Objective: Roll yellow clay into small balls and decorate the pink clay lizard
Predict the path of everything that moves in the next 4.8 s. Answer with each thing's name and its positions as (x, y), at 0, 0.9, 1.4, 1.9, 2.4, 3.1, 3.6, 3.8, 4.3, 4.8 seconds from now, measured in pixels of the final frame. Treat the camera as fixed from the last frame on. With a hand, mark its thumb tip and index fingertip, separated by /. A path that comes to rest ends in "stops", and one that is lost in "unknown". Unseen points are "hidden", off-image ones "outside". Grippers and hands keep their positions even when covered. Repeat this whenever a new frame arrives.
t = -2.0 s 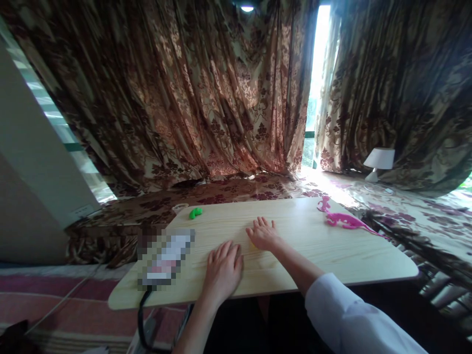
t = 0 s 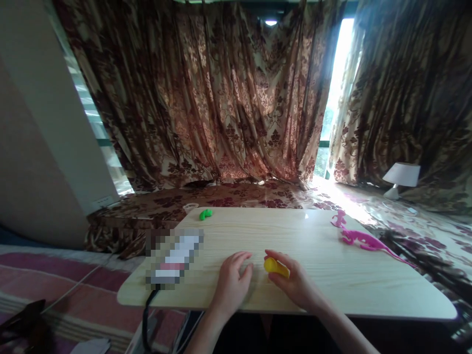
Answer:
yellow clay roll: (275, 266) (286, 268) (285, 264) (287, 266) (285, 281) (285, 286) (292, 297) (277, 280) (286, 301) (286, 290)
left hand: (250, 262)/(253, 254) (284, 278)/(284, 269) (283, 280)/(282, 261) (286, 278)/(278, 250) (289, 282)/(293, 270) (291, 284)/(288, 279) (291, 306)/(298, 293) (276, 275)/(281, 278) (281, 283)/(299, 302) (285, 299)/(288, 277)
right hand: (273, 273)/(267, 250) (290, 270)/(281, 253) (290, 268)/(280, 252) (289, 268)/(287, 254) (299, 296)/(284, 274) (295, 301)/(287, 290) (305, 304)/(293, 288) (308, 304)/(294, 259) (303, 316)/(286, 295) (301, 291)/(286, 288)

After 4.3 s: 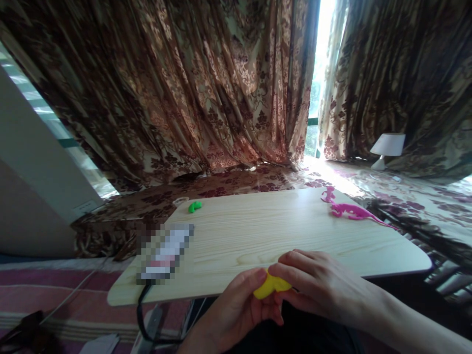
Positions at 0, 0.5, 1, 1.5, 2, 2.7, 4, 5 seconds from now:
yellow clay roll: (271, 284) (271, 273) (273, 276) (266, 267) (276, 277) (268, 270) (262, 247) (262, 249)
left hand: (266, 267)/(284, 283) (270, 282)/(273, 261) (272, 272)/(283, 288) (265, 269)/(272, 273) (278, 291)/(280, 270) (261, 261)/(279, 278) (263, 255)/(261, 240) (264, 255)/(260, 242)
right hand: (287, 297)/(270, 279) (286, 272)/(272, 271) (286, 286)/(278, 282) (293, 271)/(279, 247) (292, 283)/(279, 274) (285, 273)/(264, 262) (284, 232)/(271, 225) (276, 244)/(262, 233)

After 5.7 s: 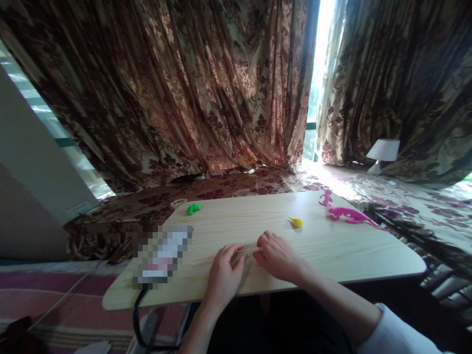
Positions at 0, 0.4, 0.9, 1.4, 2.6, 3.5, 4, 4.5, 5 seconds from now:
yellow clay roll: hidden hidden hidden hidden hidden hidden hidden (256, 240) (258, 270)
left hand: (245, 255)/(245, 248) (238, 249)/(242, 245) (238, 250)/(242, 247) (236, 251)/(240, 247) (234, 250)/(238, 246) (231, 251)/(237, 247) (232, 251)/(237, 248) (232, 250)/(237, 246) (241, 258)/(243, 246)
right hand: (256, 250)/(258, 245) (252, 258)/(252, 242) (247, 294)/(246, 265) (245, 278)/(250, 250) (249, 227)/(257, 217) (243, 286)/(247, 254) (246, 239)/(254, 224) (250, 225)/(258, 215) (267, 290)/(252, 251)

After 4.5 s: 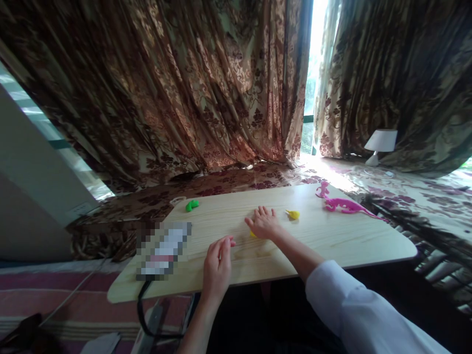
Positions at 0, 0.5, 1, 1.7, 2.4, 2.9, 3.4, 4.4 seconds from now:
yellow clay roll: (253, 233) (254, 260) (259, 261) (262, 259) (260, 262) (259, 271) (270, 264) (262, 263)
left hand: (228, 243)/(234, 239) (237, 250)/(239, 238) (259, 269)/(263, 252) (266, 258)/(268, 245) (270, 262)/(278, 257) (262, 256)/(273, 280) (269, 270)/(274, 262) (265, 265)/(271, 281)
right hand: (246, 219)/(255, 209) (263, 279)/(248, 243) (268, 271)/(247, 241) (275, 263)/(263, 257) (275, 266)/(262, 265) (284, 271)/(260, 252) (278, 266)/(271, 269) (284, 273)/(268, 245)

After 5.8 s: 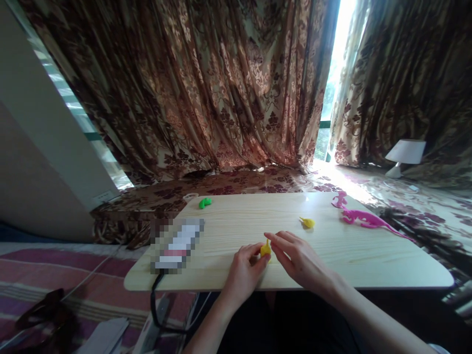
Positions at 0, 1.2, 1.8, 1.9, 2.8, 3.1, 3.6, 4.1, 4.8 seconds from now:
yellow clay roll: (265, 251) (265, 251) (271, 254) (275, 253) (275, 252) (276, 249) (274, 254) stops
left hand: (268, 254)/(271, 246) (269, 256)/(271, 251) (266, 253)/(266, 240) (266, 253)/(269, 244) (256, 252)/(260, 244) (255, 258)/(261, 253) (259, 260)/(259, 244) (265, 259)/(269, 246) (268, 262)/(270, 247)
right hand: (275, 249)/(262, 237) (287, 254)/(261, 238) (276, 263)/(266, 248) (278, 259)/(268, 247) (269, 241)/(279, 250) (269, 241)/(277, 248) (270, 239)/(275, 251) (284, 257)/(272, 245) (280, 260)/(272, 249)

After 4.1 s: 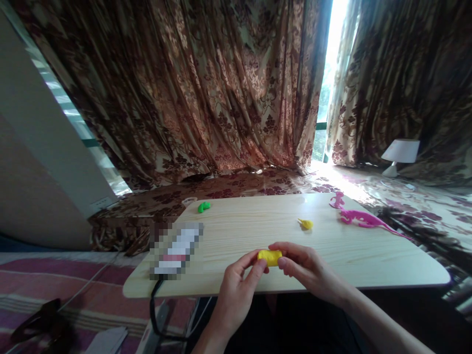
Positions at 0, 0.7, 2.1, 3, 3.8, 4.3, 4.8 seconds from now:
yellow clay roll: (269, 258) (270, 257) hidden hidden hidden hidden (263, 245)
left hand: (263, 262)/(268, 249) (267, 265)/(268, 250) (234, 263)/(237, 256) (232, 263)/(236, 258) (233, 263)/(237, 257) (232, 262)/(235, 257) (230, 261)/(233, 255)
right hand: (282, 259)/(271, 247) (279, 263)/(271, 252) (246, 276)/(247, 253) (247, 242)/(254, 227) (240, 302)/(240, 270) (238, 299)/(241, 264) (257, 236)/(258, 238)

